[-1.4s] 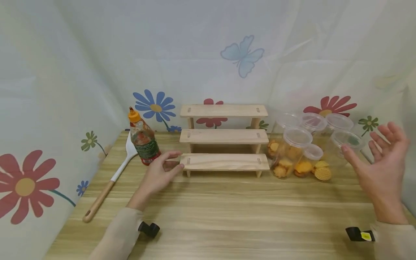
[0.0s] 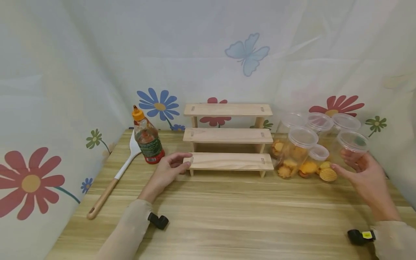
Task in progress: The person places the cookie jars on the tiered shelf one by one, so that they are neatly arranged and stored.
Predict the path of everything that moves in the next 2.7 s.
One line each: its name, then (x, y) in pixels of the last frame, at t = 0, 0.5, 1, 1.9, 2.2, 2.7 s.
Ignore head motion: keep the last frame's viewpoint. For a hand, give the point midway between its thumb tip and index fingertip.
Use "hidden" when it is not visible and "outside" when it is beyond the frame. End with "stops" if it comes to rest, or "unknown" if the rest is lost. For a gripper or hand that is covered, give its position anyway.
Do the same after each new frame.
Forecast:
tall clear jar of round waffle cookies: (340, 157) (374, 145) (384, 114) (255, 74) (230, 73) (204, 79)
right hand: (329, 157) (362, 142) (366, 113) (248, 75) (225, 77) (198, 81)

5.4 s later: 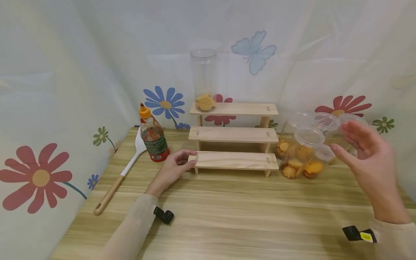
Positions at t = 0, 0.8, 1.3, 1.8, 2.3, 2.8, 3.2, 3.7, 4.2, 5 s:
small clear jar of orange cookies: (318, 161) (318, 160) (318, 161) (329, 154) (349, 143) (335, 141) (290, 112) (247, 91) (236, 93) (234, 93)
right hand: (331, 135) (312, 157) (309, 159) (320, 154) (339, 142) (323, 137) (280, 114) (239, 90) (230, 93) (245, 80)

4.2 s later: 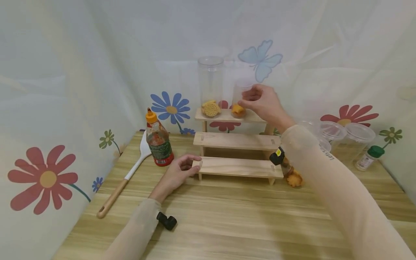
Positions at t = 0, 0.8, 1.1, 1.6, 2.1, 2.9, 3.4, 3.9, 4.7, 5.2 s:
tall clear jar of flower and brown cookies: (296, 174) (296, 174) (296, 174) (296, 174) (296, 174) (310, 161) (309, 160) (312, 159) (319, 125) (299, 84)
right hand: (236, 99) (251, 87) (279, 91) (319, 125) (316, 147) (298, 157) (296, 161) (299, 160) (302, 124) (287, 86)

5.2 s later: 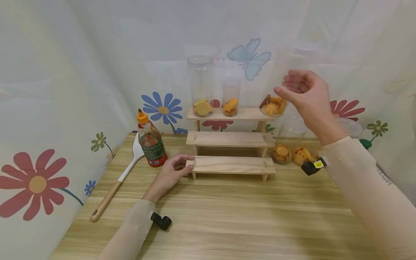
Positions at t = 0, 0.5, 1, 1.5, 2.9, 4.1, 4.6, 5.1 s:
tall clear jar of flower and brown cookies: (286, 82) (262, 87) stops
clear jar of mixed yellow and brown cookies: (346, 130) (346, 130) (346, 130) (346, 130) (346, 130) (337, 142) (356, 136) (366, 124)
right hand: (275, 83) (254, 88) (252, 88) (268, 86) (357, 119) (326, 140) (347, 129) (356, 117)

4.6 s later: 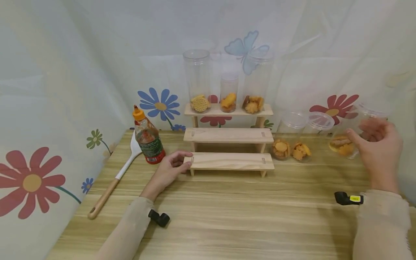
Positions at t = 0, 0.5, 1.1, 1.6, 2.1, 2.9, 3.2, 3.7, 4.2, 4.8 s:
clear jar of mixed yellow and brown cookies: (357, 131) (367, 119) (315, 118) (277, 130) (234, 125) (198, 114) stops
right hand: (347, 124) (356, 113) (304, 117) (267, 130) (229, 123) (194, 110) (195, 110) (211, 112) (256, 115) (315, 111)

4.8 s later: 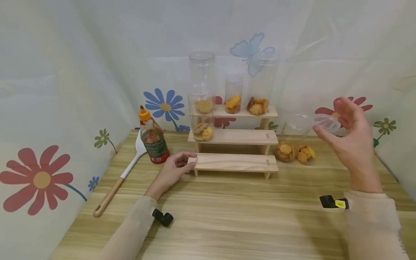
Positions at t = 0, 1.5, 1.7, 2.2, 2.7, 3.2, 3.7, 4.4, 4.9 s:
clear jar of orange and chip cookies: (316, 138) (318, 138) (321, 136) (340, 121) (322, 119) (272, 115) (245, 113) (234, 112) (234, 112)
right hand: (320, 113) (310, 137) (314, 134) (329, 123) (310, 120) (265, 113) (240, 112) (231, 112) (230, 113)

